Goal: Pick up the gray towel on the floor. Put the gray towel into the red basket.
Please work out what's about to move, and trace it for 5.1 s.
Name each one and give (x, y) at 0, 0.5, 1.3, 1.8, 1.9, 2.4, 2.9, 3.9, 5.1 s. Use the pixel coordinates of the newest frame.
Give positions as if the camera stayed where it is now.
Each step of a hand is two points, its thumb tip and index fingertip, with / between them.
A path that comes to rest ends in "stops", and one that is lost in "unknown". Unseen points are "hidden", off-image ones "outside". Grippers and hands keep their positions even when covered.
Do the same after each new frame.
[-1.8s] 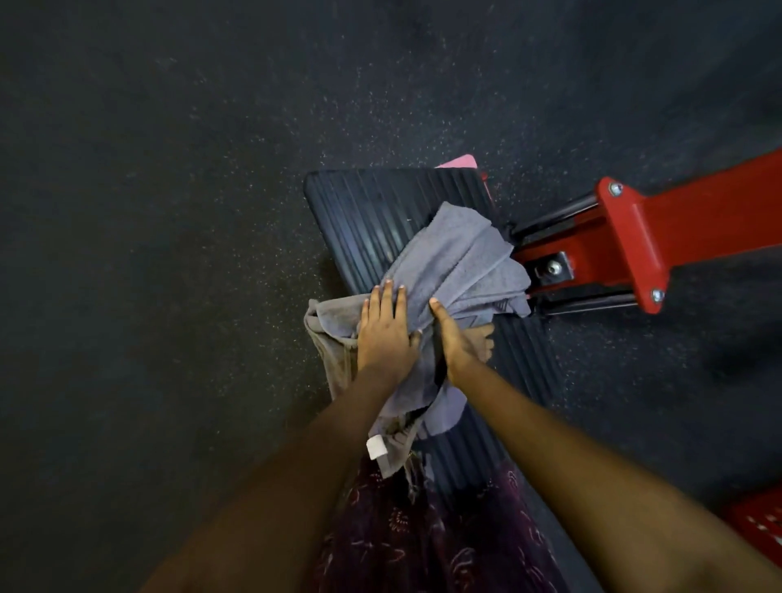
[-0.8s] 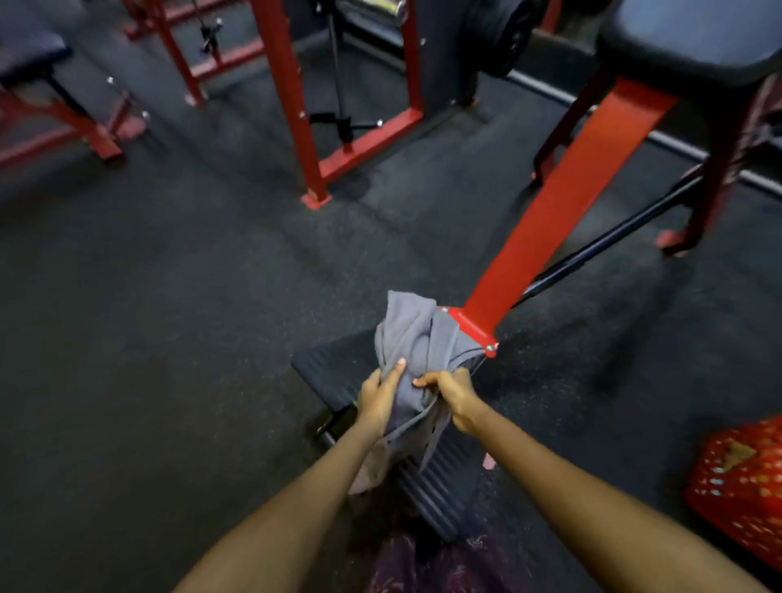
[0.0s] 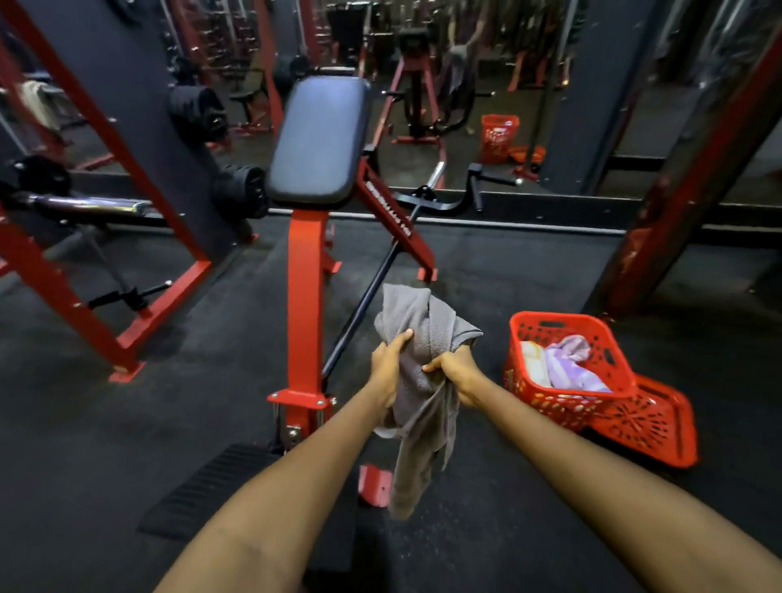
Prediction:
gray towel: (422, 361) (557, 352) (575, 352) (574, 346) (583, 339) (579, 348) (632, 332) (600, 305) (555, 354)
left hand: (416, 333)/(412, 339) (557, 369)/(571, 409) (533, 354)/(547, 357) (580, 334)/(596, 337) (580, 328)/(604, 332) (591, 339)/(579, 339) (644, 297)/(617, 311) (601, 290)/(594, 286) (568, 367)/(557, 354)
right hand: (423, 375)/(428, 350) (594, 364)/(586, 327) (627, 338)/(609, 329) (646, 300)/(626, 315) (676, 305)/(632, 335) (615, 312)/(597, 322) (658, 310)/(654, 313) (617, 295)/(614, 294) (565, 374)/(564, 361)

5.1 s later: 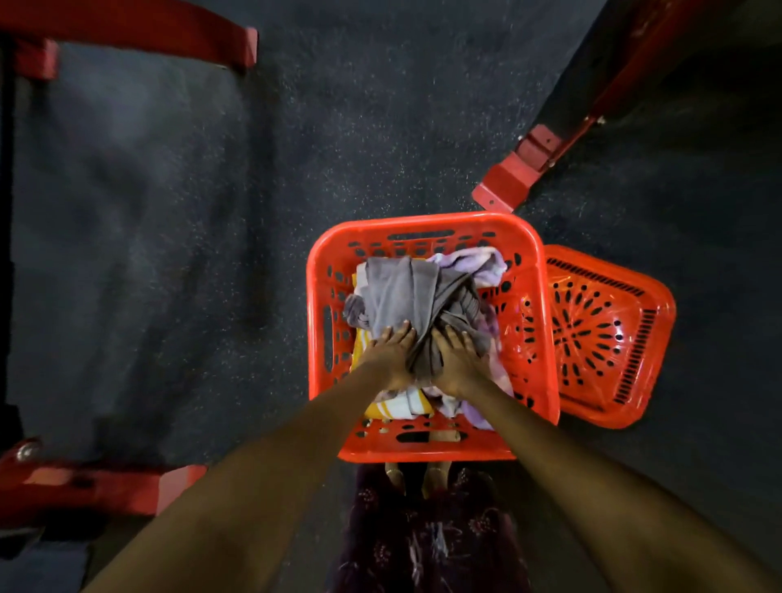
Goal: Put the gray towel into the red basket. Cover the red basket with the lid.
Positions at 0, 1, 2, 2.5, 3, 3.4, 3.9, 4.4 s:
gray towel: (418, 308) (416, 325) (416, 325) (416, 325) (416, 325) (416, 325) hidden hidden
red basket lid: (591, 334) (591, 334) (579, 335) (602, 331) (688, 335) (682, 358) (487, 360) (428, 324)
left hand: (419, 376)/(413, 323) (688, 432)/(665, 369) (593, 372)/(581, 339) unknown
right hand: (419, 377)/(433, 325) (690, 416)/(684, 380) (632, 370)/(661, 352) (678, 359)/(688, 343) (763, 333)/(757, 334) outside/(778, 390) (619, 357)/(587, 365) (537, 316)/(554, 324)

